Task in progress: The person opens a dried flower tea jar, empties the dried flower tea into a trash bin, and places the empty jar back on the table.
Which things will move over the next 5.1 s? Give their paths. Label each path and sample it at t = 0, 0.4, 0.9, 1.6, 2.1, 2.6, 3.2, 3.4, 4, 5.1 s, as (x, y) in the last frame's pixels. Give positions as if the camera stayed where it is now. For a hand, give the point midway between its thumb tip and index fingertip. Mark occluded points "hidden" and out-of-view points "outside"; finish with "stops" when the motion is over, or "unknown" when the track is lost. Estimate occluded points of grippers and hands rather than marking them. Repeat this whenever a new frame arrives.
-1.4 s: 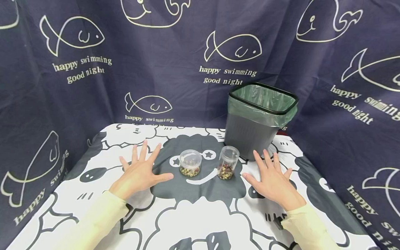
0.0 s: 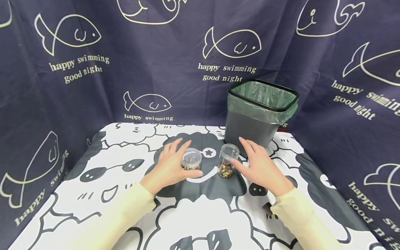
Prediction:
tall clear flower tea jar: (228, 162) (228, 162) (228, 162) (226, 162) (226, 162) (227, 162) (227, 162) (226, 161) (223, 150) (210, 137)
clear round jar lid: (230, 150) (230, 150) (230, 150) (230, 151) (229, 151) (229, 151) (229, 150) (229, 149) (229, 143) (223, 132)
left hand: (199, 156) (215, 157) (227, 160) (233, 164) (233, 167) (234, 167) (234, 166) (234, 165) (228, 155) (212, 140)
right hand: (240, 149) (234, 147) (231, 146) (231, 150) (230, 151) (230, 152) (230, 151) (230, 150) (230, 144) (222, 130)

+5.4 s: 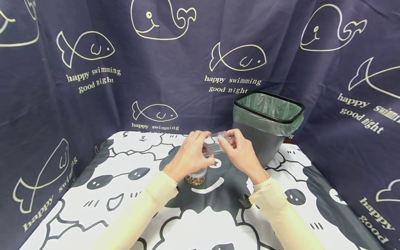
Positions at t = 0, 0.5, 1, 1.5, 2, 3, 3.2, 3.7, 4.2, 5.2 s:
tall clear flower tea jar: (214, 144) (212, 144) (211, 146) (210, 146) (210, 146) (209, 148) (208, 148) stops
clear round jar lid: (226, 140) (225, 140) (224, 142) (223, 143) (223, 143) (221, 145) (221, 146) (220, 146) stops
left hand: (214, 145) (213, 144) (214, 148) (213, 148) (213, 150) (211, 151) (211, 152) (211, 153) (209, 156) (211, 159)
right hand: (226, 138) (224, 138) (224, 140) (224, 141) (224, 141) (223, 144) (223, 145) (222, 146) (222, 147) (221, 149)

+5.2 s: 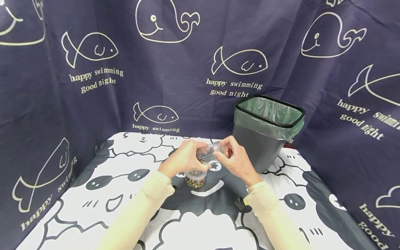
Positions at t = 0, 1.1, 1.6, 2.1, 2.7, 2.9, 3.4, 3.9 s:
right hand: (222, 151) (218, 154) (217, 155) (217, 156) (217, 158) (218, 158) (221, 146) (220, 147)

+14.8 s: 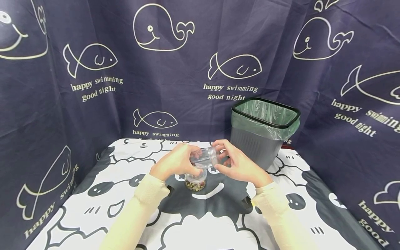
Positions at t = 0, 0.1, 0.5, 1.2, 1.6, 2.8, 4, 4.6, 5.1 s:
clear round jar lid: (214, 157) (214, 157) (214, 157) (215, 158) (214, 157) (214, 157) (220, 152) (234, 153) (234, 171)
right hand: (217, 156) (218, 157) (219, 158) (219, 158) (216, 158) (217, 155) (223, 153) (234, 154) (235, 172)

